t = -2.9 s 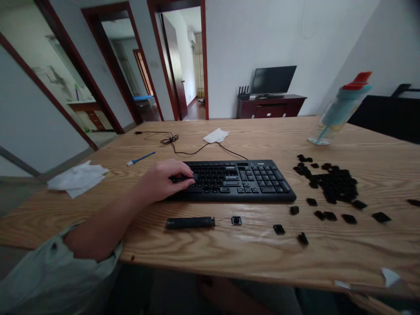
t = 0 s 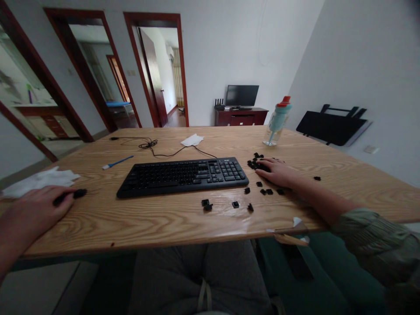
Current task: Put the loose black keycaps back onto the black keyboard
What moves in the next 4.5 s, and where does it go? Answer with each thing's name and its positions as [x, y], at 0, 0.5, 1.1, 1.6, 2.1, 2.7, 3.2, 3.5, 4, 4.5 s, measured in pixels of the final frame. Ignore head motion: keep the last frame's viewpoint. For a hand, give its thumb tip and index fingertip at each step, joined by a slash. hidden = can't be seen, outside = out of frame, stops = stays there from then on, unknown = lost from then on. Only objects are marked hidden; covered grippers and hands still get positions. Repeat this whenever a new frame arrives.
black keycap: [317, 179] [317, 179] hidden hidden [317, 176] [271, 171] [229, 151] [206, 143] [215, 150] [212, 152]
right hand: [256, 171]/[256, 163] [264, 161]/[263, 162] [270, 155]/[266, 157] [284, 162]/[279, 160] [317, 179]/[315, 177] [274, 171]/[267, 170] [229, 149]/[226, 152] [205, 138]/[207, 146] [213, 151]/[212, 151] [217, 153]/[215, 151]

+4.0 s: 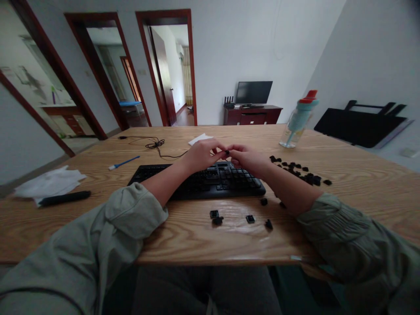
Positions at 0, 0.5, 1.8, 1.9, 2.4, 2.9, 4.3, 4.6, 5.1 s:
black keycap: [226, 153] [222, 155] hidden hidden hidden hidden [219, 164] [217, 167] [224, 162]
left hand: [224, 154]/[226, 152] [222, 157]/[223, 156] [221, 164]/[220, 164] [220, 164]/[220, 164] [220, 165]/[221, 165] [221, 163]/[219, 165] [155, 157]/[155, 156] [152, 162]/[152, 161] [153, 165]/[153, 163]
right hand: [224, 154]/[223, 153] [229, 156]/[225, 153] [222, 163]/[220, 164] [222, 163]/[221, 164] [222, 163]/[220, 165] [221, 162]/[221, 165] [223, 167]/[220, 167] [222, 170]/[217, 170] [226, 162]/[228, 165]

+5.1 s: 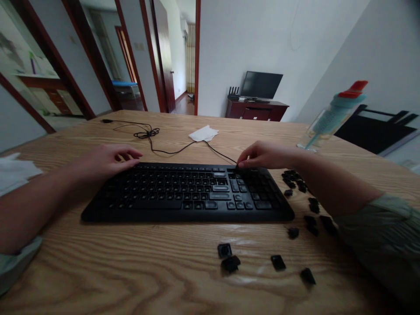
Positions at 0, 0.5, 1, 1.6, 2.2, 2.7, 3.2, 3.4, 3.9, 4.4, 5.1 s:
black keycap: [237, 167] [230, 168] [227, 168] [229, 169] [230, 170] [231, 170] hidden hidden hidden hidden hidden
left hand: [139, 162]/[140, 158] [136, 161]/[138, 156] [137, 161]/[139, 157] [136, 161]/[139, 156] [136, 160]/[138, 158] [136, 161]/[137, 159] [136, 160]/[138, 157] [135, 158]/[138, 156] [136, 158]/[136, 155] [130, 159]/[129, 154] [117, 159]/[117, 154]
right hand: [238, 167]/[239, 170] [231, 171]/[231, 171] [230, 169]/[228, 170] [231, 170]/[228, 171] [235, 171]/[229, 172] [235, 172]/[230, 173] [239, 176]/[230, 179] [246, 170]/[231, 168] [252, 179]/[235, 170] [390, 215]/[371, 206] [358, 198]/[351, 196]

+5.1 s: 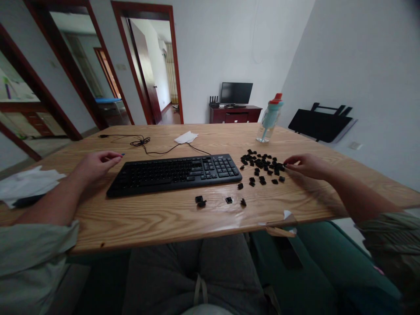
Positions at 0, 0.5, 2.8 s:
right hand: [284, 166]/[283, 166] [276, 167]/[273, 166] [264, 164]/[264, 164]

